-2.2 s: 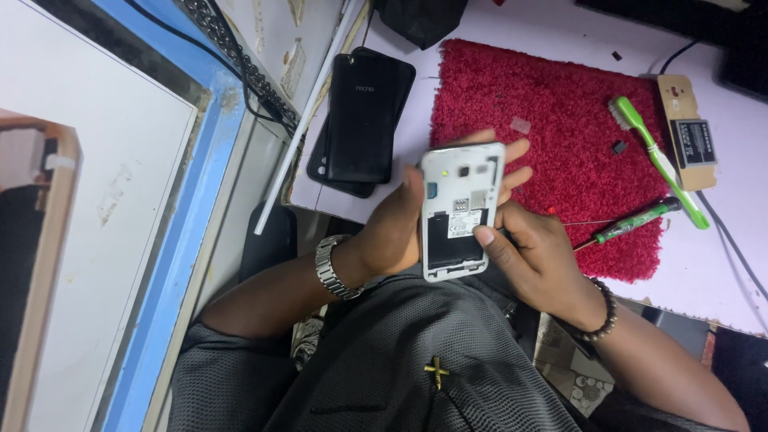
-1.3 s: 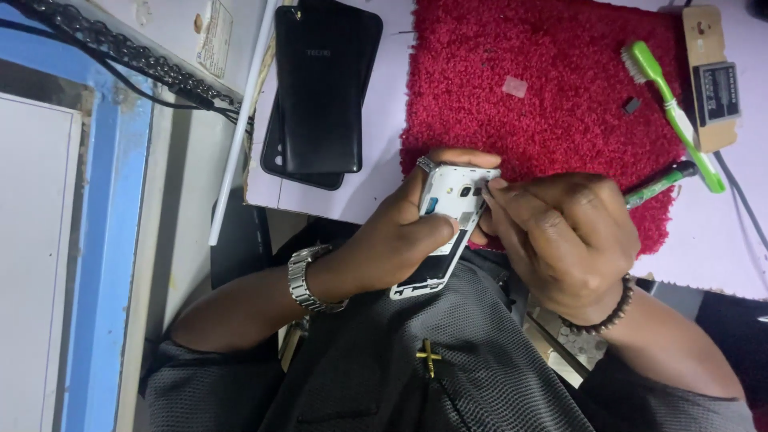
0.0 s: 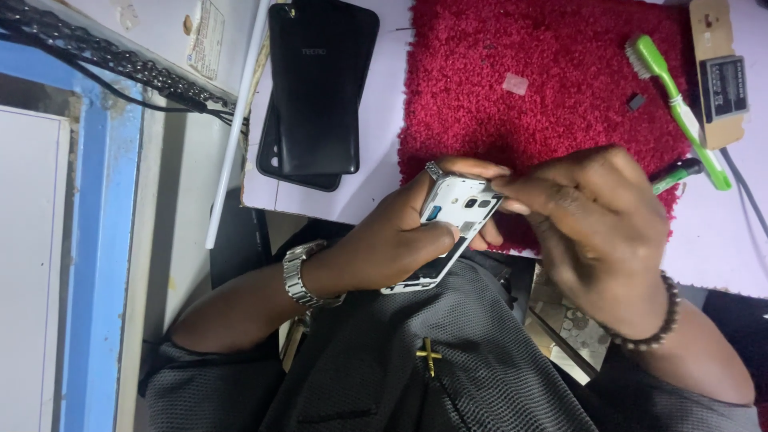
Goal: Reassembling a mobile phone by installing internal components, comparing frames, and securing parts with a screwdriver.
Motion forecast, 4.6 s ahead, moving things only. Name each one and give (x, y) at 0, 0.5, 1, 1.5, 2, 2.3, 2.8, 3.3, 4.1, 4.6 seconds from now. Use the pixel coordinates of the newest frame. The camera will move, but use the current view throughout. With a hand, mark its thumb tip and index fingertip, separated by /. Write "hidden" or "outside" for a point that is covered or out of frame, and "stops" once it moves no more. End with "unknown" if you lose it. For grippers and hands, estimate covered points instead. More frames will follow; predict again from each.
silver utility blade: (493, 188) (497, 191) (495, 192) (492, 194) (548, 128) stops
left hand: (460, 229)/(499, 175) (459, 242)/(492, 189) (463, 237)/(498, 183) (458, 243)/(491, 190) (460, 226)/(502, 182) (469, 226)/(509, 178) (461, 229)/(506, 180) (474, 230)/(508, 198) (474, 222)/(499, 189) (475, 230)/(497, 197)
right hand: (521, 188)/(509, 190) (522, 192)/(517, 186) (493, 206)/(501, 194) (523, 187)/(511, 196) (630, 128)/(618, 113) (597, 212)/(593, 199) (580, 222)/(566, 195) (620, 170)/(661, 165) (538, 224)/(547, 242) (494, 258)/(508, 261)

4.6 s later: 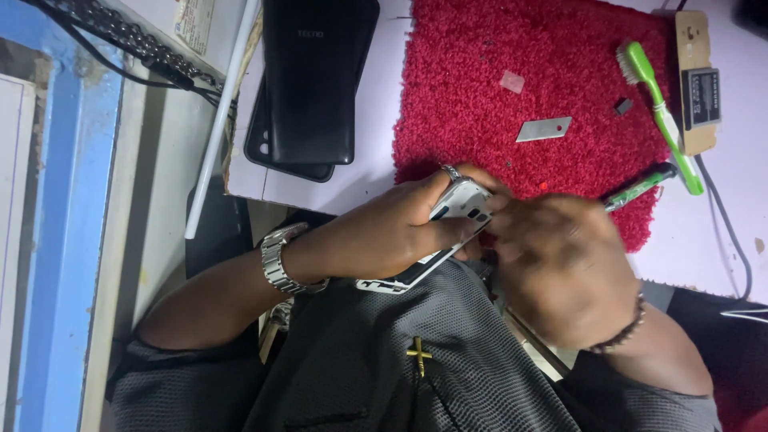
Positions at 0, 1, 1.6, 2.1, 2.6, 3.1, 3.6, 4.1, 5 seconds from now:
white phone frame: (430, 235) (437, 240) (443, 232) (447, 236) (452, 234) (457, 233) (464, 232) (465, 236) (470, 246)
thin metal needle: hidden (510, 198) (472, 202) (466, 204) (454, 205) (455, 202) (454, 215) (453, 216) (469, 226)
left hand: (476, 226)/(496, 194) (475, 242)/(505, 210) (402, 158)/(501, 149) (416, 171)/(498, 164) (414, 176)/(492, 156) (416, 196)/(490, 159) (430, 221)/(491, 169) (423, 228)/(492, 174) (430, 237)/(497, 188)
right hand: (492, 255)/(505, 258) (566, 161)/(594, 152) (493, 290)/(487, 254) (471, 279)/(477, 280) (449, 276)/(439, 262) (446, 257)/(460, 276) (450, 269)/(453, 287) (456, 289)/(455, 291) (451, 314)/(445, 299)

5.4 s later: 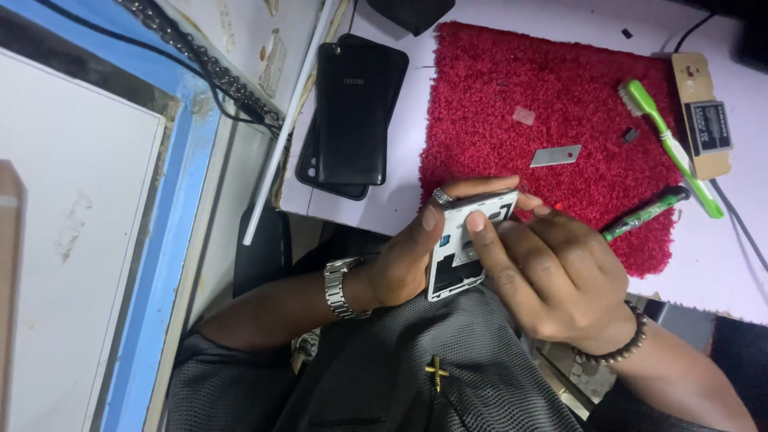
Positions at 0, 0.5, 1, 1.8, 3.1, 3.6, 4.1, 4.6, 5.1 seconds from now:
white phone frame: (470, 245) (458, 237) (456, 235) (467, 187) (492, 196) (496, 203) (470, 161) (471, 168) (472, 168)
thin metal needle: (518, 192) (556, 148) (559, 160) (565, 180) stops
left hand: (432, 212)/(513, 189) (414, 173)/(507, 155) (415, 168)/(505, 156) (461, 194)/(440, 151) (454, 183)/(456, 160) (452, 185)/(455, 167) (418, 166)/(414, 138) (422, 178)/(414, 155) (425, 177)/(415, 153)
right hand: (504, 226)/(476, 218) (574, 167)/(566, 135) (564, 162)/(565, 132) (516, 219)/(519, 201) (531, 196)/(531, 176) (549, 184)/(546, 169) (557, 203)/(530, 153) (533, 205)/(534, 171) (534, 205)/(532, 177)

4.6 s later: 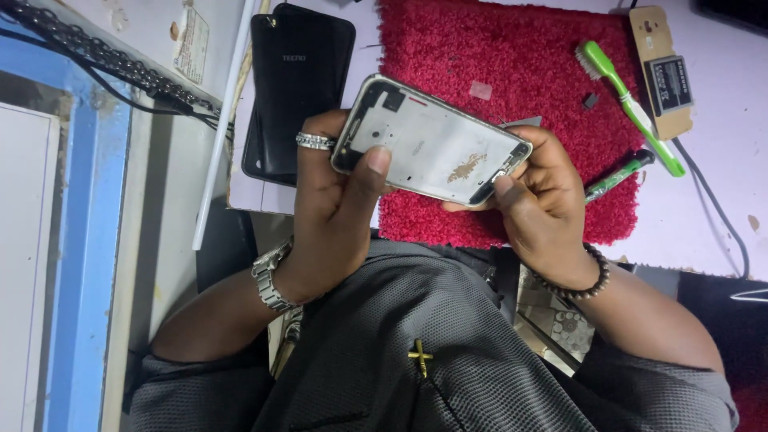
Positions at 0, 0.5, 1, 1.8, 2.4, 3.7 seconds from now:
white phone frame: (431, 142) (432, 141) (431, 140) (401, 150) stops
green toothbrush: (631, 107) (631, 107) (631, 107) (626, 91) (550, 144) (546, 118)
left hand: (376, 156)/(366, 132) (379, 156)/(368, 130) (379, 151)/(369, 128) (437, 174)/(452, 117) (432, 168)/(453, 122) (437, 166)/(447, 122)
right hand: (500, 176)/(499, 140) (500, 176)/(496, 146) (498, 177)/(494, 150) (635, 92)/(648, 72) (564, 123)/(551, 142) (563, 103)/(554, 129)

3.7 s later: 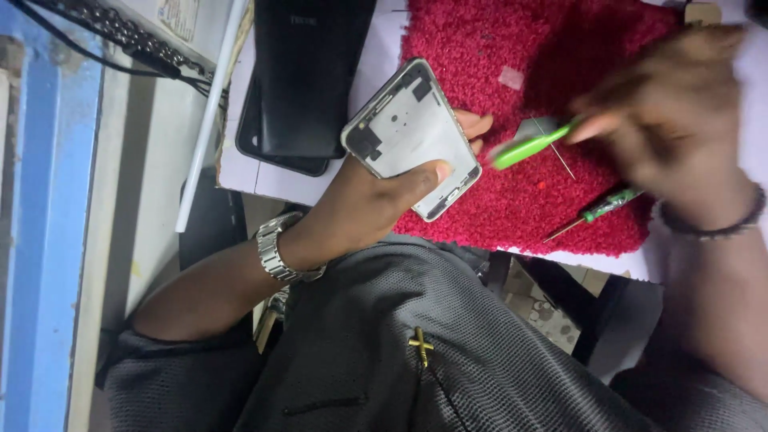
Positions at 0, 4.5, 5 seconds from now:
white phone frame: (412, 139) (414, 174) (401, 155)
thin metal needle: (557, 151) (537, 102) (559, 107)
left hand: (453, 168)/(468, 117) (386, 170)/(434, 174) (437, 171)/(468, 129)
right hand: (598, 109)/(582, 134) (513, 139)/(542, 130) unknown

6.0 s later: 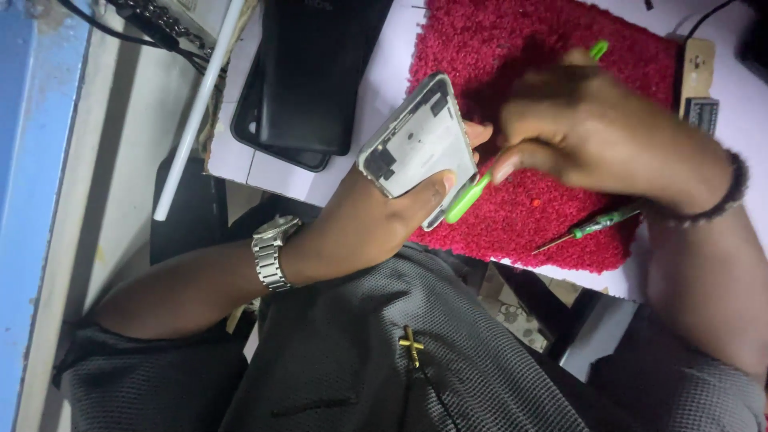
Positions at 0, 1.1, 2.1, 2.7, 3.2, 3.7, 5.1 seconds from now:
white phone frame: (420, 150) (420, 147) (415, 142) (412, 138) (412, 136) (416, 147) (436, 185)
green toothbrush: (523, 134) (559, 114) (536, 126) (525, 132) (546, 128) (534, 150) (582, 7)
left hand: (457, 175)/(486, 134) (452, 171)/(484, 128) (450, 170)/(473, 124) (447, 167)/(465, 121) (453, 167)/(474, 119) (454, 178)/(475, 122) (454, 184)/(490, 157)
right hand: (490, 180)/(518, 162) (524, 146)/(528, 159) (509, 151)/(504, 174) (485, 168)/(499, 178) (501, 159)/(520, 178) (489, 186)/(510, 169) (587, 140)/(590, 127)

